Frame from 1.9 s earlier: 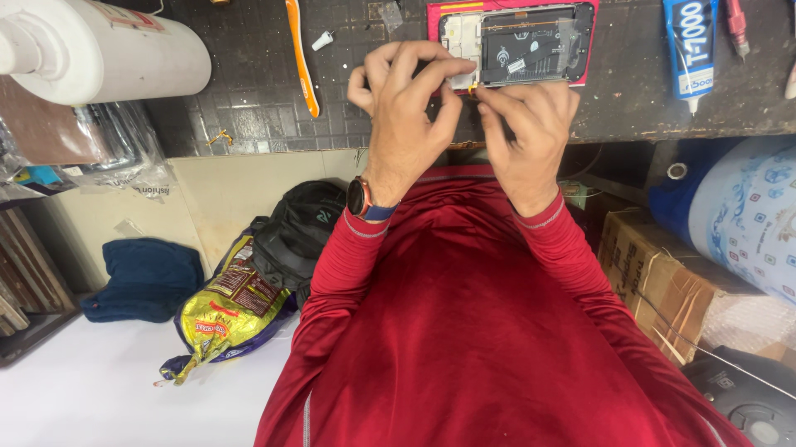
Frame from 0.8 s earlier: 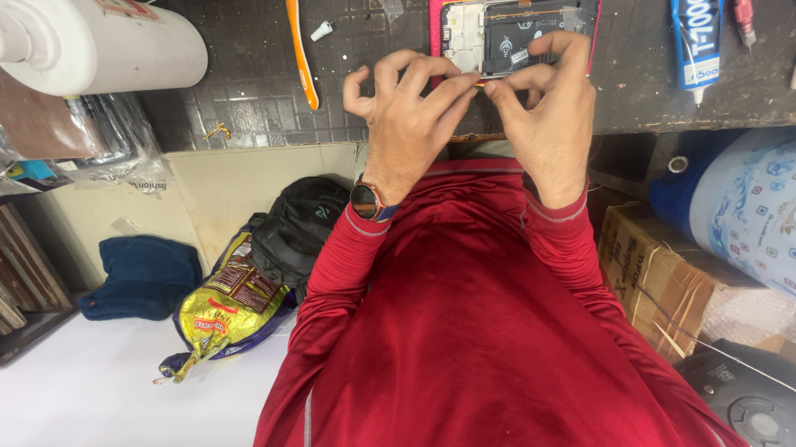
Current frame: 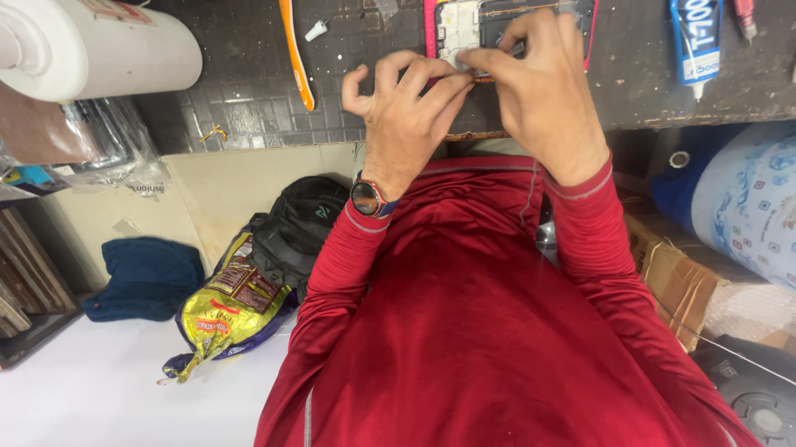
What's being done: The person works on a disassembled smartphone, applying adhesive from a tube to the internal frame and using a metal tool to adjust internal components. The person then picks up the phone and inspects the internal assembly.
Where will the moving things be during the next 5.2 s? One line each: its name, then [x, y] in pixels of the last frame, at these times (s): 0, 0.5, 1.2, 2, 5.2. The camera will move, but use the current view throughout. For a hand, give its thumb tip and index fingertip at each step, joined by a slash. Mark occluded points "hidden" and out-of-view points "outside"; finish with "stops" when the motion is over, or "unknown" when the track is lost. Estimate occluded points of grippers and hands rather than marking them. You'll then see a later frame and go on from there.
right hand: [499, 74]/[473, 57] [521, 58]/[508, 47] [501, 76]/[484, 73] [517, 71]/[488, 64] unknown

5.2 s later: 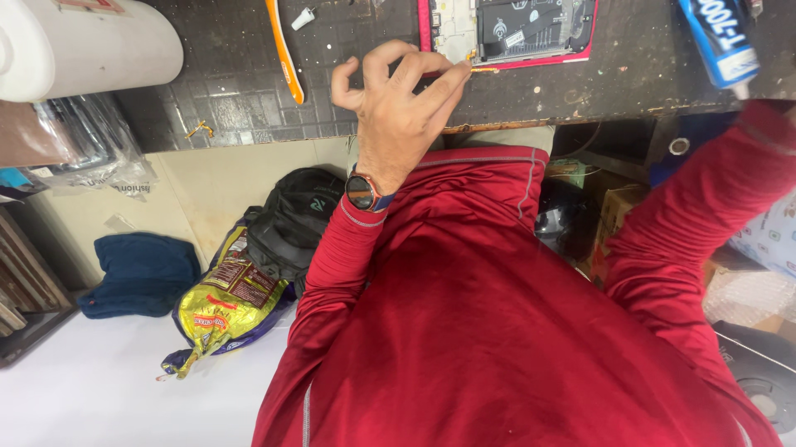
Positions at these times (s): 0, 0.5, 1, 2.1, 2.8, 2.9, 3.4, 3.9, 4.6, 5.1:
metal tweezers: hidden hidden hidden [550, 83] [548, 84] [550, 85] [547, 85] [546, 84] [542, 86] [567, 73]
left hand: [458, 77]/[464, 69] [460, 78]/[465, 70] [459, 77]/[464, 71] [459, 81]/[468, 69] [462, 79]/[469, 67] [462, 79]/[469, 67] [462, 78]/[467, 67] [464, 76]/[465, 59] [463, 75]/[467, 55] [456, 79]/[472, 52]

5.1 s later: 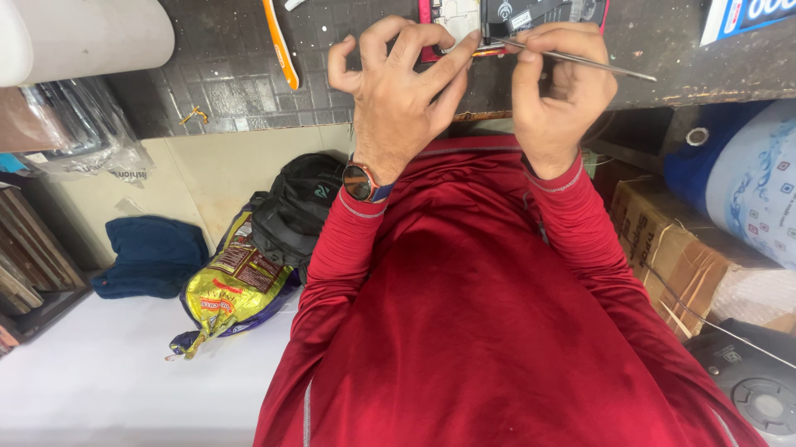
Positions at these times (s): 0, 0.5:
metal tweezers: [575, 58] [605, 66]
right hand: [528, 45]/[538, 39] [553, 59]/[569, 50]

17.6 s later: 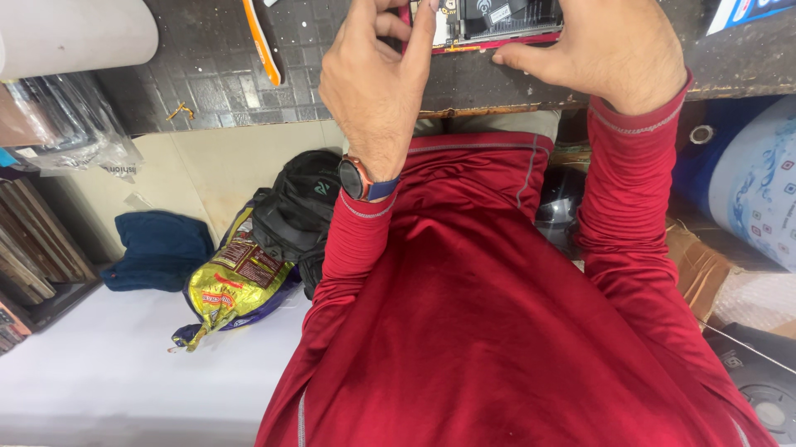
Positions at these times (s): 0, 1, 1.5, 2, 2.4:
left hand: [430, 4]/[401, 3] [431, 3]/outside [431, 2]/outside [429, 3]/outside outside

